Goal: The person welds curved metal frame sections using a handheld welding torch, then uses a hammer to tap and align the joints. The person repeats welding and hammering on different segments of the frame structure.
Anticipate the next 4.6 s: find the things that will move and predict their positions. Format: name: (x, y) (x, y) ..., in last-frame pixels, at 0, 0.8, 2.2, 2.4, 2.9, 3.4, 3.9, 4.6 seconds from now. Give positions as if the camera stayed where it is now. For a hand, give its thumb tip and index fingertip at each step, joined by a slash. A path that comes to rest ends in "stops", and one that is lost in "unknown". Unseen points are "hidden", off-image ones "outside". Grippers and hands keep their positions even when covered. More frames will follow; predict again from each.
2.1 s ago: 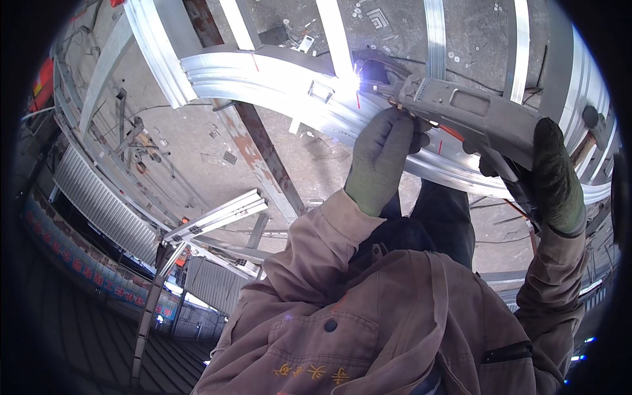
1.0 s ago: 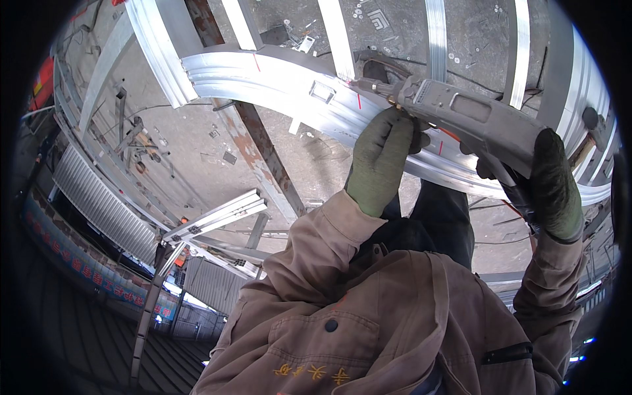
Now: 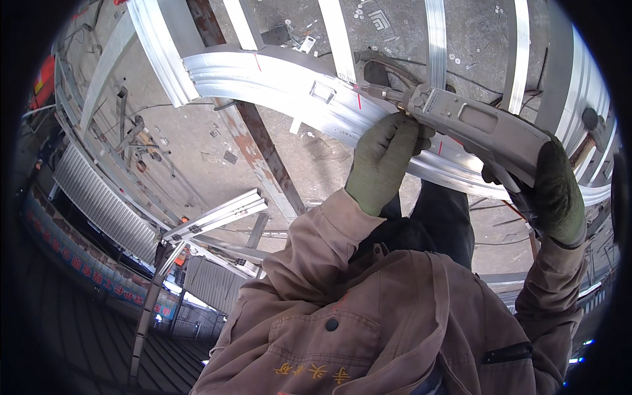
grey handheld welding torch: (477, 128) (469, 115) (465, 113) (461, 113) (462, 115) (469, 121) (483, 126) (463, 118)
left hand: (408, 123)/(423, 124) (403, 121)/(416, 112) (404, 122)/(416, 113) (402, 121)/(416, 113) (404, 121)/(417, 114) (407, 123)/(421, 120) (410, 125)/(425, 122) (406, 119)/(421, 115)
right hand: (507, 178)/(498, 147) (516, 116)/(481, 128) (498, 161)/(494, 128) (508, 142)/(475, 128) (515, 131)/(477, 129) (520, 131)/(486, 139) (550, 134)/(493, 140) (533, 140)/(481, 126)

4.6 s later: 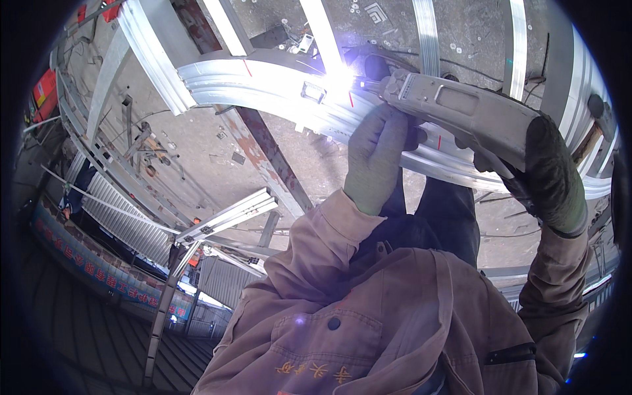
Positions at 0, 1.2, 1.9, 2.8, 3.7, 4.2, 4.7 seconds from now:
grey handheld welding torch: (458, 111) (461, 111) (500, 136) (477, 140) (456, 131) (456, 132) (450, 131)
left hand: (399, 115)/(416, 110) (400, 117)/(418, 114) (415, 135)/(426, 130) (417, 123)/(423, 119) (397, 113)/(418, 118) stops
right hand: (531, 132)/(479, 118) (528, 136)/(481, 111) (576, 184)/(532, 146) (534, 160)/(509, 129) (507, 176)/(502, 138) (499, 181)/(488, 134) (514, 178)/(464, 119)

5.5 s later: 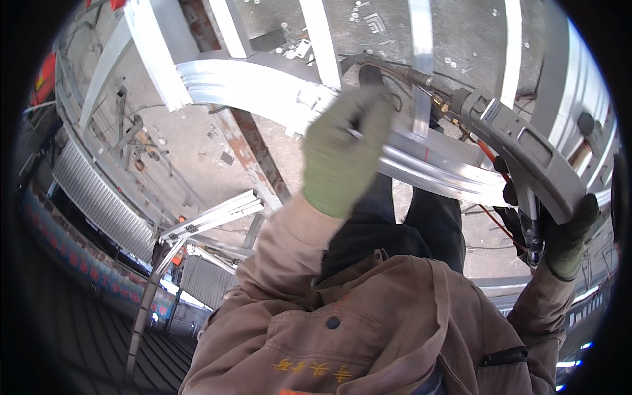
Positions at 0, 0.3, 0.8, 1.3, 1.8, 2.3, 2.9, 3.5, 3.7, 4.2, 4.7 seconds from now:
grey handheld welding torch: (518, 146) (546, 174) (547, 192) (540, 186) (552, 198) (555, 183) (553, 201) (557, 201) (561, 202) (573, 207) (574, 200)
left hand: (386, 106)/(384, 97) (430, 22)/outside (437, 91)/(411, 87) (431, 94)/(394, 86) (432, 95)/(396, 86) (420, 92)/(389, 82) (432, 72)/(396, 73) (435, 96)/(413, 88) (430, 94)/(412, 92) (426, 89)/(400, 81) (341, 151)/(336, 162)
right hand: (591, 195)/(532, 165) (603, 208)/(562, 196) (570, 234)/(565, 206) (551, 242)/(565, 200) (571, 251)/(555, 207) (595, 258)/(574, 219) (587, 271)/(570, 234) (590, 245)/(564, 218) (592, 249)/(567, 221) (602, 268)/(580, 233) unknown

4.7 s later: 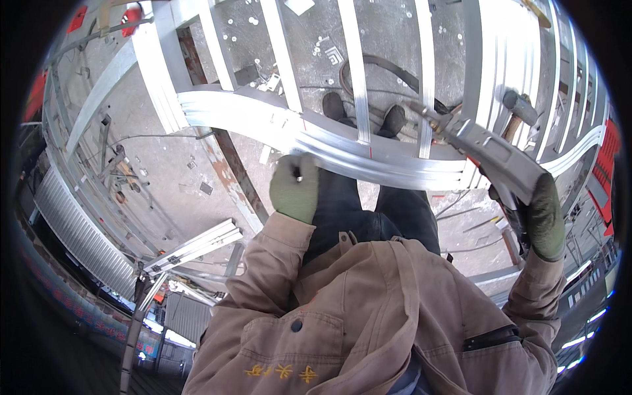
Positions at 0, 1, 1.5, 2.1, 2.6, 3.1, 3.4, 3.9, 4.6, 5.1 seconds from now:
grey handheld welding torch: (491, 154) (431, 143) (430, 146) (429, 144) (429, 146) (431, 148) (432, 149) (440, 154) (434, 151) (430, 149)
left hand: (305, 157)/(302, 166) (260, 135)/(286, 135) (264, 134)/(276, 137) (268, 129)/(272, 137) (264, 131)/(279, 136) (277, 127)/(265, 138) (273, 131)/(269, 139) (280, 128)/(261, 137) (271, 129)/(263, 138) (276, 127)/(262, 137)
right hand: (545, 169)/(507, 164) (462, 169)/(455, 137) (457, 172)/(449, 139) (457, 169)/(449, 136) (457, 166)/(446, 140) (459, 170)/(450, 143) (460, 171)/(451, 144) (467, 171)/(460, 144) (462, 176)/(456, 146) (458, 174)/(451, 146)

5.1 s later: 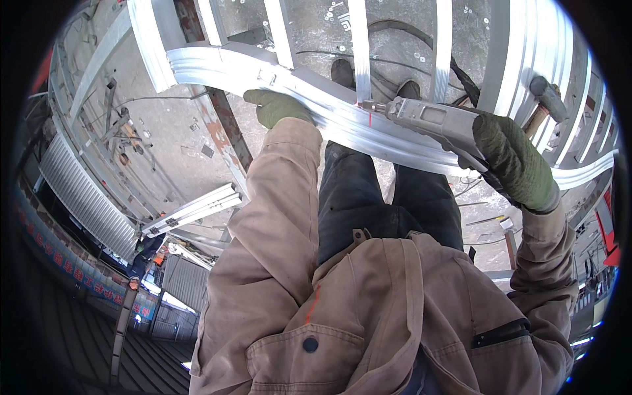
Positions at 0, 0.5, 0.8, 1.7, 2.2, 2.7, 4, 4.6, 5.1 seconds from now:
grey handheld welding torch: (440, 122) (440, 123) (441, 125) (461, 134) (519, 163) (551, 159) (554, 157) (570, 161) (569, 162)
left hand: (269, 86)/(255, 97) (249, 87)/(275, 95) (256, 86)/(267, 95) (267, 86)/(253, 97) (254, 94)/(263, 101) (449, 100)/(411, 104) (436, 108)/(409, 104) (438, 84)/(427, 100) (438, 88)/(420, 101)
right hand: (471, 159)/(467, 120) (469, 160)/(465, 124) (470, 164)/(467, 125) (492, 165)/(490, 133) (535, 220)/(536, 165) (596, 199)/(559, 177) (598, 224)/(582, 201) (607, 230)/(590, 204) (606, 232)/(587, 206)

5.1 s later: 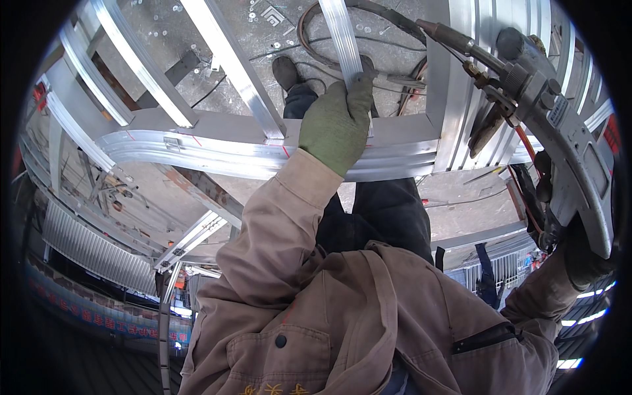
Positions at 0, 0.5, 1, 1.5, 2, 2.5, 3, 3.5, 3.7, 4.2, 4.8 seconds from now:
grey handheld welding torch: (563, 128) (567, 133) (592, 187) (383, 265) (199, 302) (151, 298) (144, 299) (154, 290) (180, 278) (381, 311) (559, 330)
wooden-handled hammer: (499, 84) (499, 84) (499, 84) (499, 84) (515, 75) (413, 132) (402, 140) (512, 128) (548, 99) (577, 199) (577, 199)
left hand: (366, 81)/(351, 100) (382, 100)/(348, 94) (373, 109)/(342, 90) (424, 305)/(441, 274) (328, 302)/(330, 291) (280, 306)/(277, 291) (279, 307)/(278, 291) (291, 302)/(291, 283) (315, 298)/(321, 272) (458, 293)/(476, 261) (462, 221)/(455, 194)

